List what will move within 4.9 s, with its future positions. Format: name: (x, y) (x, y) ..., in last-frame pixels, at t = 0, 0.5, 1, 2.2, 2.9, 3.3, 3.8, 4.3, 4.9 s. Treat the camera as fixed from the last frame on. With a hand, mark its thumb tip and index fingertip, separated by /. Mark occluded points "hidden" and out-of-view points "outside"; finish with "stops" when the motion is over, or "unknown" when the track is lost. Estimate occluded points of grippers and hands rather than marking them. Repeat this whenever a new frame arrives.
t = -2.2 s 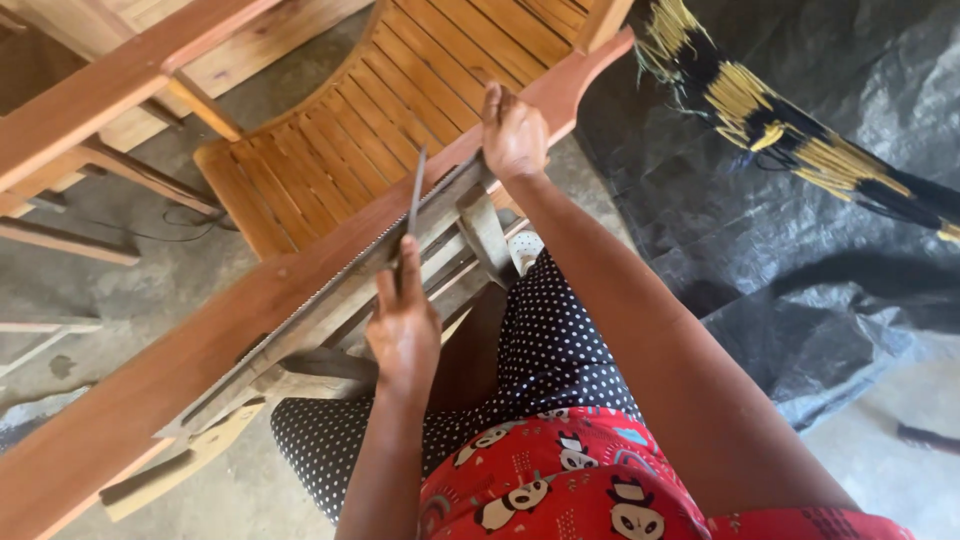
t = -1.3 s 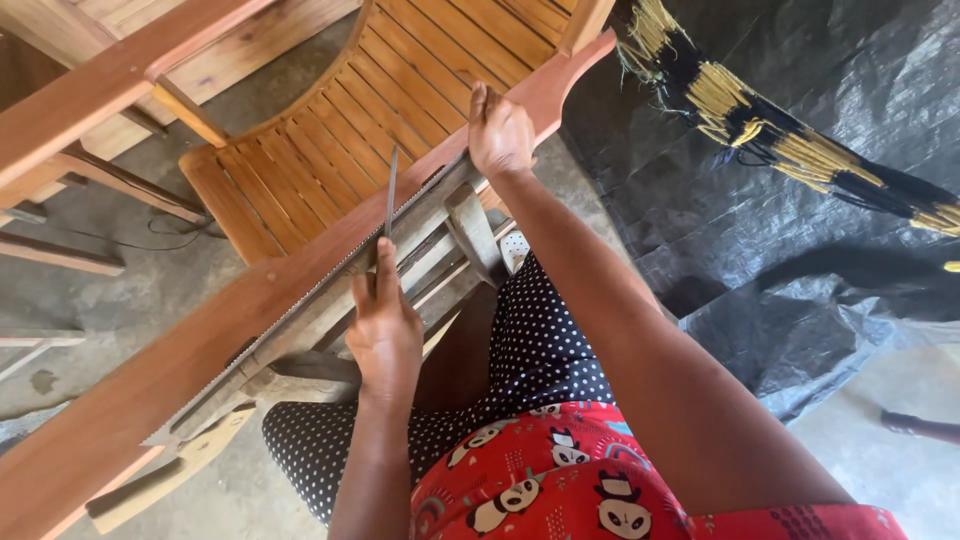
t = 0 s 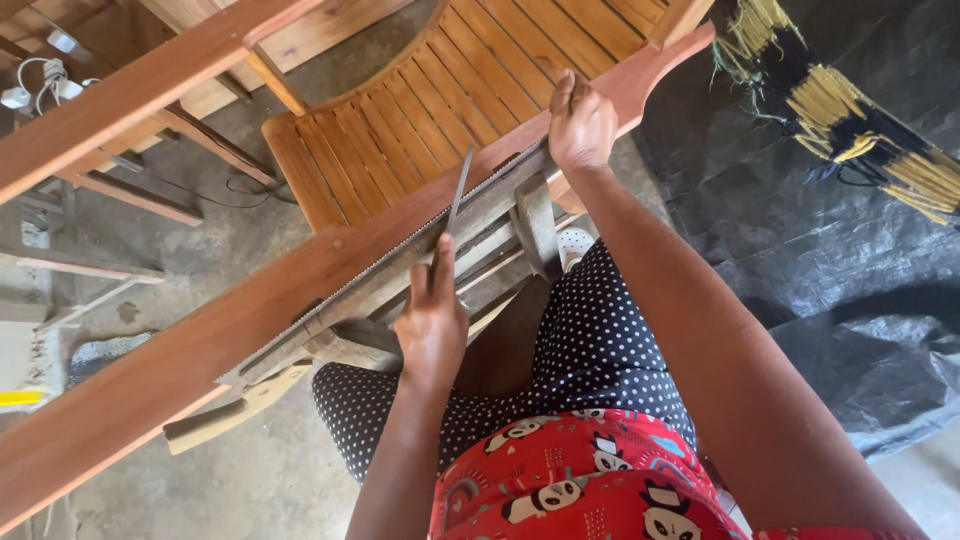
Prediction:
metal file with wooden handle: (450, 226) (423, 302) (415, 264) (420, 236) (425, 235) (403, 299) (396, 275) (401, 267) (391, 318)
left hand: (441, 287)/(442, 234) (420, 345)/(416, 310) (422, 313)/(412, 271) (419, 289)/(411, 244) (426, 289)/(418, 245) (407, 349)/(396, 310) (404, 324)/(393, 284) (407, 316)/(395, 276) (390, 367)/(382, 328)

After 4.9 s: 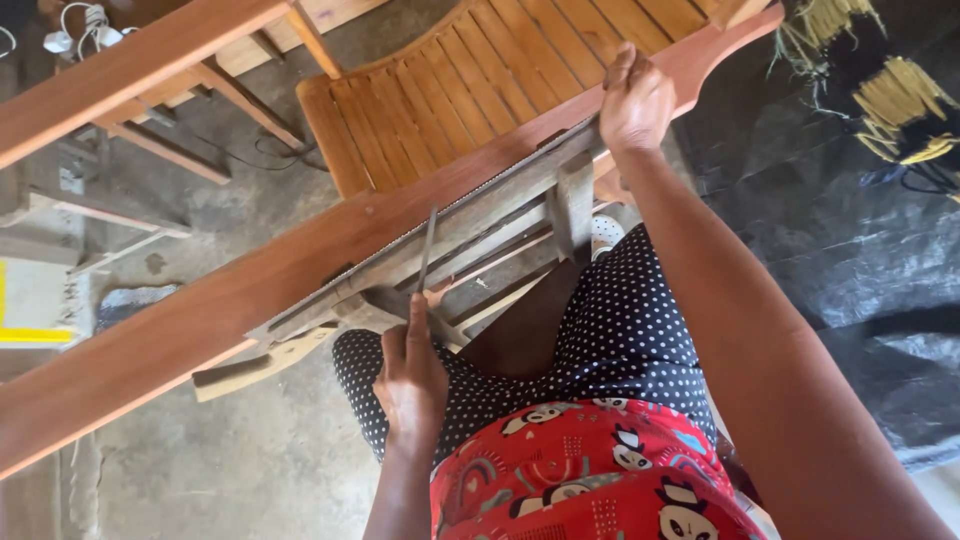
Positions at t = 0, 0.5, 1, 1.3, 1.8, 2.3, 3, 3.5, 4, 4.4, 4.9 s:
metal file with wooden handle: (420, 288) (427, 283) (431, 232) (442, 264) (434, 273) (444, 231) (440, 232) (428, 258) (416, 288) (412, 240) (398, 257)
left hand: (415, 336)/(412, 296) (423, 332)/(418, 293) (434, 286)/(425, 246) (437, 314)/(432, 273) (434, 321)/(426, 282) (444, 285)/(435, 243) (439, 283)/(432, 243) (429, 308)/(422, 267) (422, 335)/(409, 304) (417, 308)/(402, 256) (449, 319)/(385, 275)
right hand: (630, 42)/(611, 85) (638, 39)/(617, 82) (635, 42)/(615, 85) (633, 46)/(611, 90) (636, 52)/(617, 91) (637, 49)/(619, 86) (641, 42)/(622, 85) (639, 40)/(620, 83) (636, 41)/(618, 85) (625, 48)/(613, 78) (473, 285)/(458, 284)

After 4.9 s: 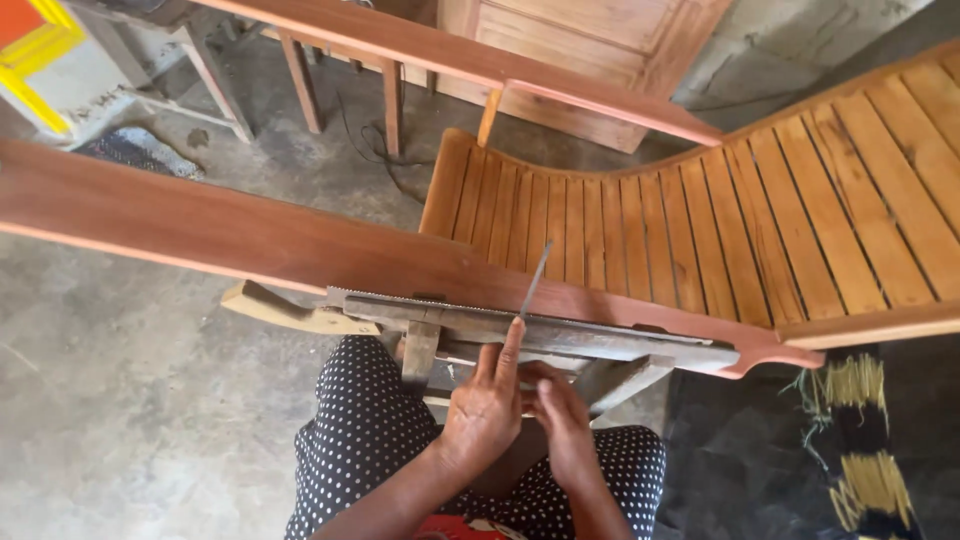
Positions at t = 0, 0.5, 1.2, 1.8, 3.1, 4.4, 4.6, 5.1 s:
metal file with wooden handle: (522, 312) (525, 326) (534, 353) (511, 320) (517, 357) (499, 320) (492, 347) (492, 308)
left hand: (512, 387)/(507, 318) (513, 409)/(507, 336) (370, 376)/(350, 333) (419, 366)/(382, 322) (420, 367)/(385, 323) (421, 369)/(389, 325) stops
right hand: (549, 377)/(529, 364) (530, 375)/(528, 348) (539, 388)/(546, 352) (525, 359)/(532, 323) (526, 395)/(531, 358) (513, 347)/(486, 359) (495, 378)/(475, 381) (498, 337)/(476, 345)

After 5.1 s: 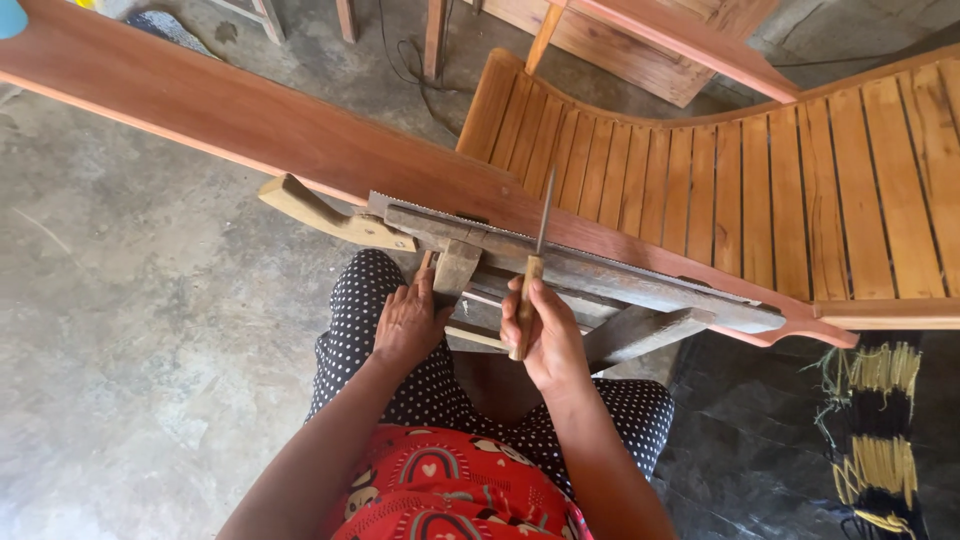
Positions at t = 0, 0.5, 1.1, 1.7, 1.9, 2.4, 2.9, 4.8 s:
metal file with wooden handle: (537, 255) (533, 288) (545, 303) (535, 300) (538, 266) (528, 294) (521, 303) (570, 267)
left hand: (450, 311)/(425, 265) (449, 312)/(425, 268) (446, 314)/(424, 269) (444, 314)/(425, 268) (445, 316)/(425, 273) (491, 347)/(494, 320) (485, 353)/(482, 315) (522, 301)/(547, 273)
right hand: (540, 286)/(516, 291) (535, 313)/(512, 321) (548, 330)/(526, 337) (538, 327)/(515, 335) (540, 290)/(517, 300) (524, 325)/(497, 318) (503, 334)/(485, 312) unknown

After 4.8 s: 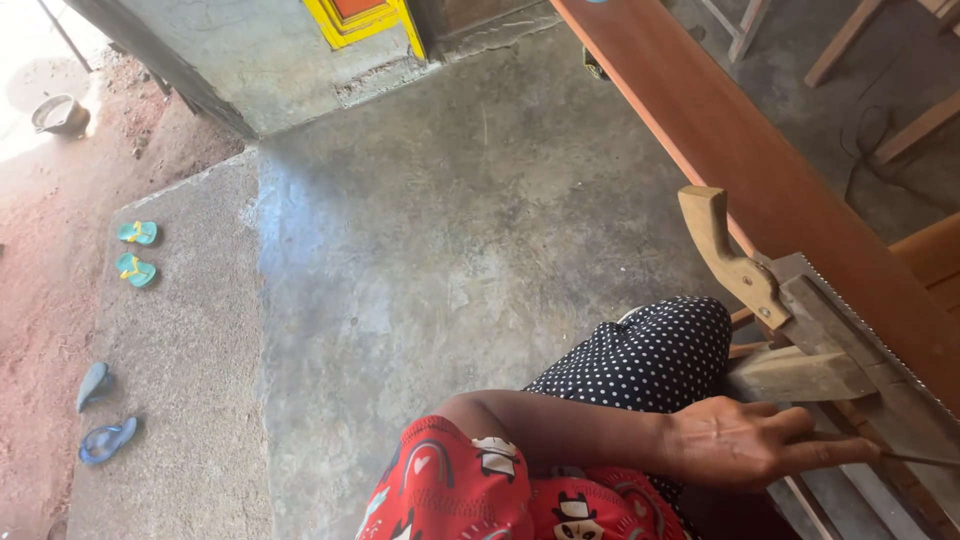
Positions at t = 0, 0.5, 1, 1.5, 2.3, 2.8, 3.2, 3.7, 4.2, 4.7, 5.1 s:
metal file with wooden handle: (885, 455) (948, 417) (896, 416) (841, 415) (869, 390) (820, 420) (901, 417) (781, 395) (789, 390) (902, 380) (786, 389)
left hand: (784, 438)/(845, 438) (867, 414)/(957, 439) (852, 385)/(860, 379) (731, 425)/(829, 407) (753, 402)/(855, 386) (726, 420)/(815, 413) (821, 424)/(888, 413) (720, 407)/(776, 391) (704, 390)/(787, 392) (797, 399)/(884, 376) (715, 401)/(782, 385)

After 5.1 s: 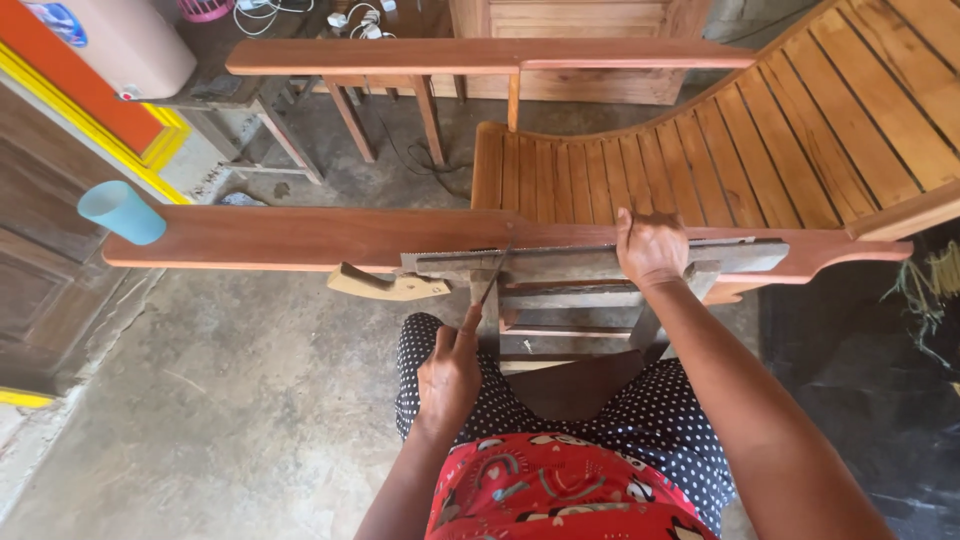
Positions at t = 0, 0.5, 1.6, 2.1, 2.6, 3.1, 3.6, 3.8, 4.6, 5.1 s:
metal file with wooden handle: (482, 301) hidden hidden hidden (489, 323) (516, 268) (520, 288) (541, 260) (521, 292) (508, 321)
left hand: (467, 346)/(475, 302) (507, 270)/(532, 239) (572, 262)/(559, 237) (538, 271)/(560, 253) (473, 368)/(489, 321) (508, 315)/(513, 275) (493, 331)/(515, 293) (517, 305)/(535, 268) (500, 331)/(514, 295) (495, 355)/(506, 321)
right hand: (621, 209)/(627, 228) (593, 166)/(599, 169) (499, 176)/(517, 185) (544, 196)/(559, 213) (636, 221)/(646, 257) (634, 224)/(638, 243) (634, 226)/(635, 246) (633, 225)/(636, 245) (629, 223)/(631, 236) (627, 222)/(628, 235)

